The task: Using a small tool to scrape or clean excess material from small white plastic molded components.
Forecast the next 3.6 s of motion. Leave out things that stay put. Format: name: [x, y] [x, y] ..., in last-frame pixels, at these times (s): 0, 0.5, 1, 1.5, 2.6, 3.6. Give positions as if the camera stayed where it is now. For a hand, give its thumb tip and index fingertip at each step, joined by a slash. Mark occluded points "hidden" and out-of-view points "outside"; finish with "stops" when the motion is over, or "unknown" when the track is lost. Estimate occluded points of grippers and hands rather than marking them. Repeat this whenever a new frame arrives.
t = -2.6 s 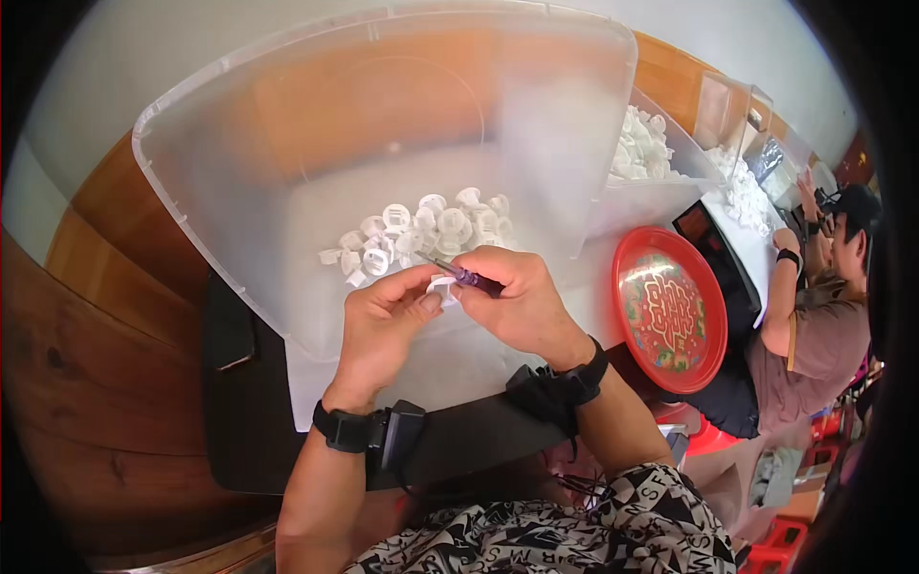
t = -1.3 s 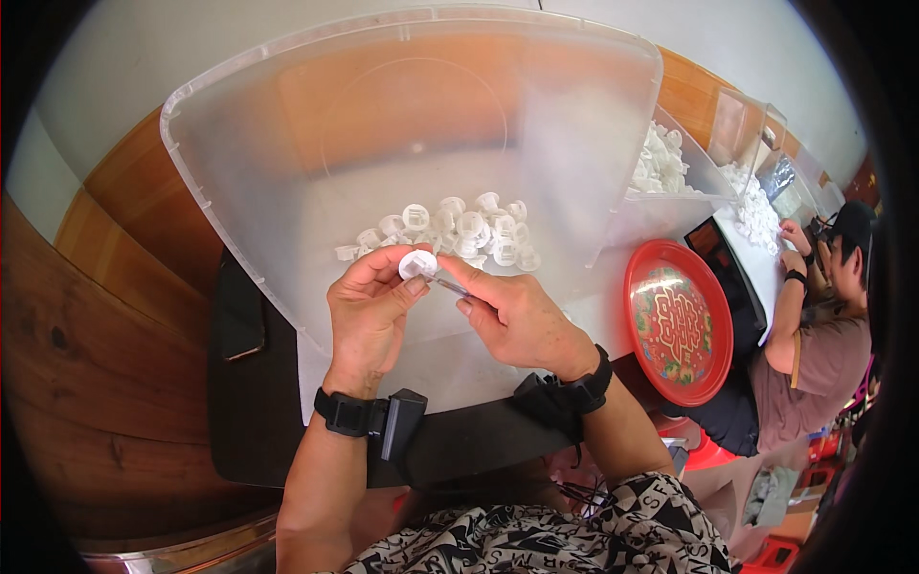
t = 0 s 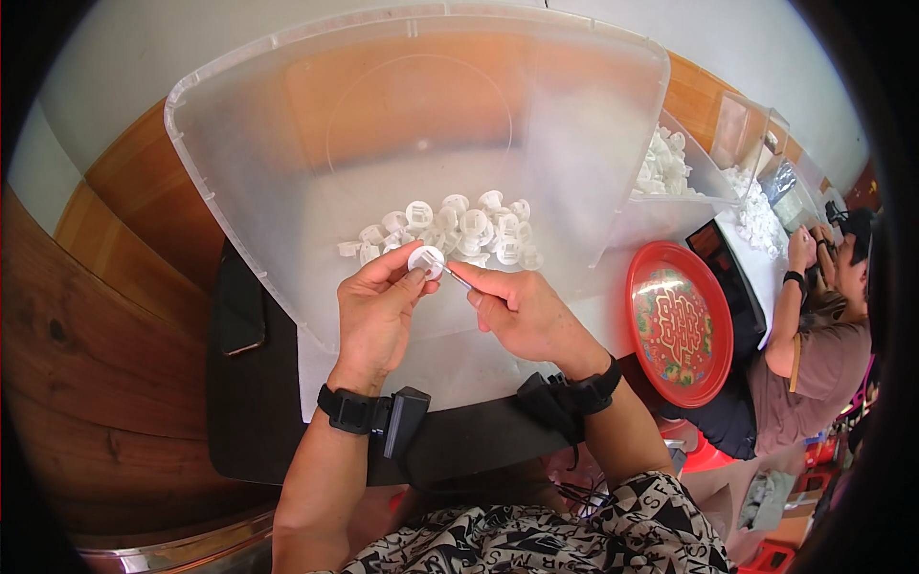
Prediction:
small round white plastic component: [427, 263] [429, 268] [440, 276] [425, 259] [432, 266] [437, 270]
left hand: [420, 271]/[421, 242] [427, 277]/[429, 249] [441, 287]/[442, 261] [425, 273]/[421, 242] [434, 278]/[426, 253] [435, 285]/[434, 253]
right hand: [476, 299]/[450, 263] [473, 304]/[452, 271] [485, 314]/[464, 279] [470, 295]/[453, 304] [470, 320]/[458, 286] [495, 312]/[471, 273]

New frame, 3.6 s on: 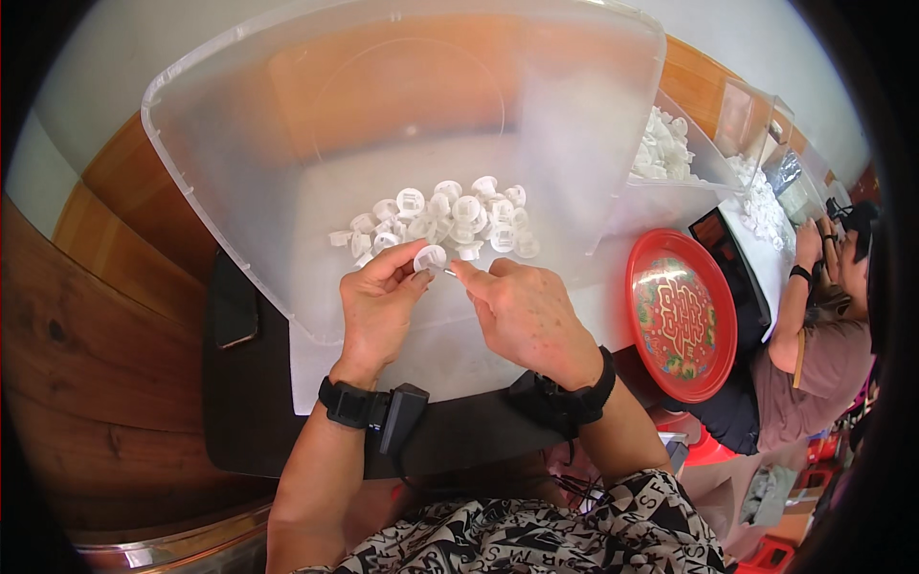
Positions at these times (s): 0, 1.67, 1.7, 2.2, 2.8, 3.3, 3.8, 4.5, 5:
small purple-handled scraping tool: [458, 276] [467, 276] [467, 278] [461, 276] [458, 285] [471, 257] [476, 260] [749, 148] [468, 238]
small round white plastic component: [429, 260] [421, 253] [420, 253] [421, 256] [425, 261] [449, 267] [453, 272] hidden hidden
left hand: [428, 275]/[427, 242] [422, 267]/[420, 235] [422, 266]/[418, 234] [424, 270]/[420, 235] [424, 272]/[428, 244] [445, 285]/[441, 247] [425, 269]/[428, 236] [433, 273]/[428, 242] [434, 270]/[430, 249]
right hand: [489, 302]/[464, 262] [479, 287]/[465, 266] [477, 290]/[464, 270] [470, 291]/[462, 270] [466, 299]/[465, 300] [465, 276]/[467, 275] [467, 281]/[477, 286] [727, 131]/[709, 129] [479, 250]/[478, 248]

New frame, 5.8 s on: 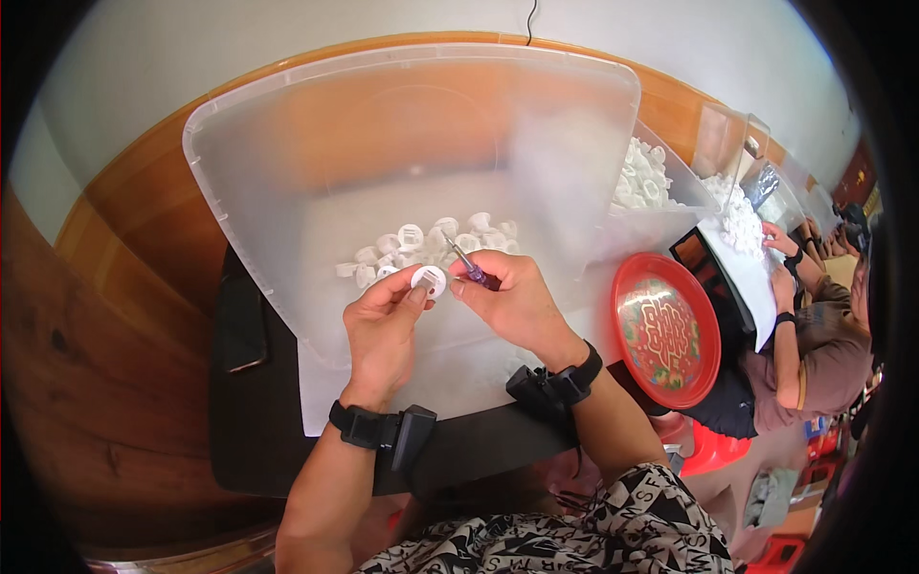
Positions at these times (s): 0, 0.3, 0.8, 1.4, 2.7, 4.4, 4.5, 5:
small purple-handled scraping tool: [472, 268] [473, 266] [461, 268] [456, 305] [458, 301] [455, 304] stops
small round white plastic component: [428, 281] [444, 287] [399, 268] [418, 287] [415, 283] [422, 281] [421, 281] [429, 288]
left hand: [422, 290]/[423, 266] [439, 295]/[443, 270] [390, 278]/[393, 253] [410, 298]/[413, 273] [408, 291]/[408, 270] [421, 296]/[415, 266] [420, 297]/[415, 266] [428, 303]/[424, 277]
right hand: [460, 285]/[456, 282] [459, 282]/[460, 284] [464, 286]/[451, 256] [467, 322]/[444, 269] [475, 317]/[445, 277] [468, 316]/[439, 306] [467, 316]/[439, 306] [469, 330]/[450, 300]

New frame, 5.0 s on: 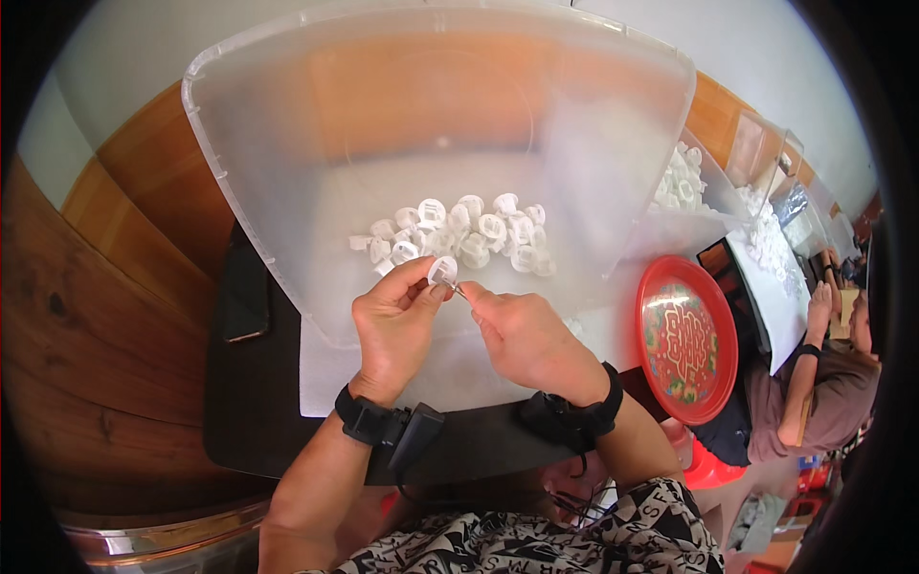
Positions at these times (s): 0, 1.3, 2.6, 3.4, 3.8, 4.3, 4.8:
small purple-handled scraping tool: [465, 296] [471, 293] [473, 287] [469, 287] [465, 288] [465, 292] [482, 289]
right hand: [482, 321]/[465, 286] [486, 303]/[476, 308] [496, 307]/[476, 282] [505, 318]/[480, 279] [497, 322]/[479, 280] [495, 325]/[483, 289] [492, 302]/[479, 283]

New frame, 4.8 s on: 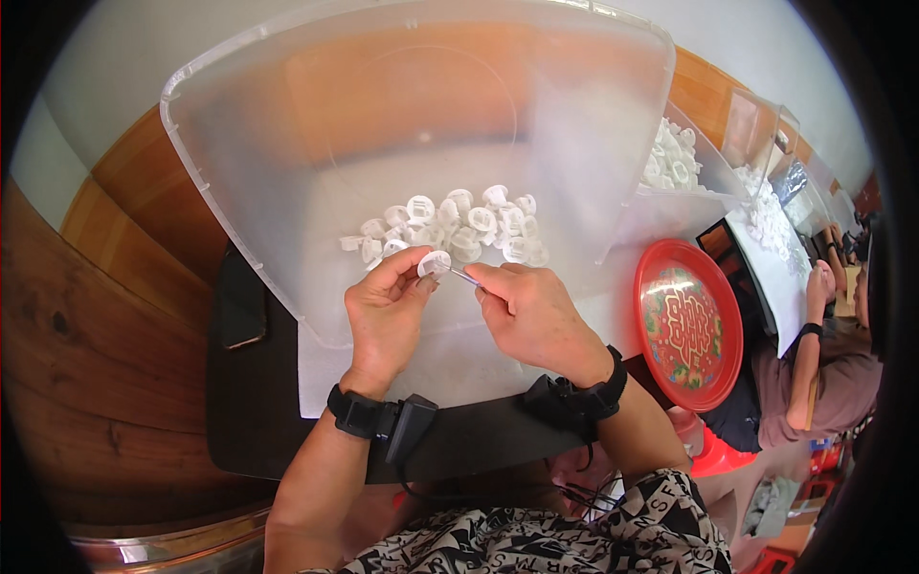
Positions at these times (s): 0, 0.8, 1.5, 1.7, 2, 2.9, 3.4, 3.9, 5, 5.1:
small purple-handled scraping tool: [475, 283] [465, 286] [486, 275] [473, 273] [492, 274] [591, 216] [485, 260] [484, 264] [496, 256] [496, 256]
small round white plastic component: [434, 264] [439, 271] [445, 272] [444, 276] [457, 274] hidden hidden hidden hidden hidden
small round white plastic component: hidden hidden hidden hidden hidden hidden [401, 269] [427, 274] [459, 277] [458, 275]
left hand: [433, 278]/[431, 249] [430, 285]/[434, 256] [438, 281]/[435, 247] [440, 289]/[437, 251] [440, 294]/[434, 245] [413, 277]/[396, 246] [413, 274]/[409, 256] [417, 272]/[416, 256] [450, 285]/[456, 256] [449, 287]/[452, 252]
right hand: [486, 296]/[472, 277] [494, 311]/[479, 284] [477, 290]/[483, 291] [464, 291]/[473, 294] [488, 285]/[495, 285] [563, 220]/[559, 207] [475, 272]/[470, 279] [473, 281]/[468, 285] [475, 279]/[475, 286] [476, 278]/[476, 286]

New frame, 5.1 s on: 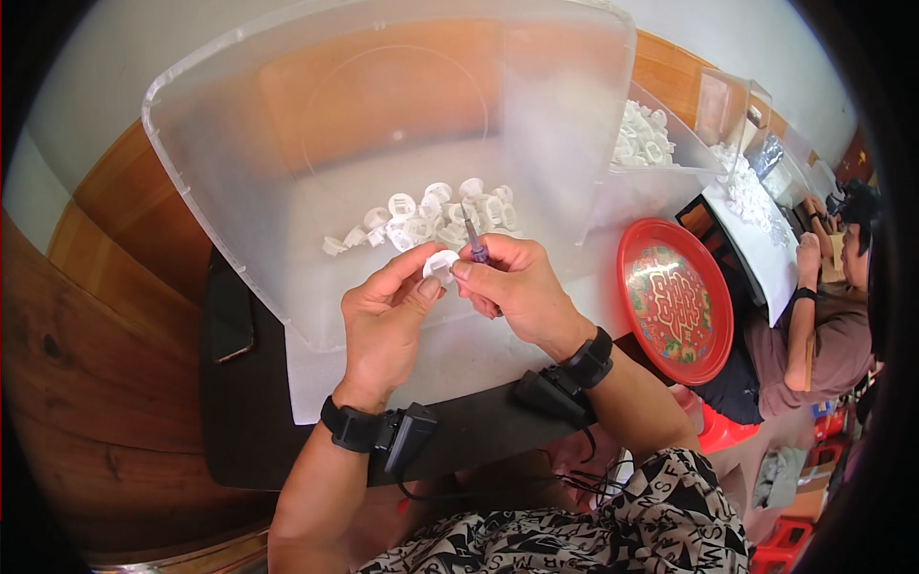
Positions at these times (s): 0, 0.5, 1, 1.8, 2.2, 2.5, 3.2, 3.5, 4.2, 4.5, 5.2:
small purple-handled scraping tool: [477, 245] [470, 254] [455, 280] [449, 280] [453, 280] [455, 280] [453, 281] [450, 285] [448, 279] [448, 284] hidden
small round white plastic component: [441, 267] [437, 269] [399, 257] [401, 260] [405, 262] [408, 264] [414, 266] [421, 277] [409, 257] [409, 258] [425, 271]
left hand: [434, 279]/[434, 245] [429, 277]/[430, 245] [392, 266]/[390, 231] [394, 267]/[395, 235] [403, 270]/[401, 239] unknown
right hand: [460, 269]/[460, 277] [454, 275]/[455, 283] [459, 294]/[433, 249] [459, 291]/[421, 259] [459, 291]/[430, 264] [470, 291]/[437, 258] [465, 296]/[443, 264] [478, 302]/[449, 274] [457, 287]/[428, 266] [454, 295]/[426, 267] [480, 318]/[455, 273]

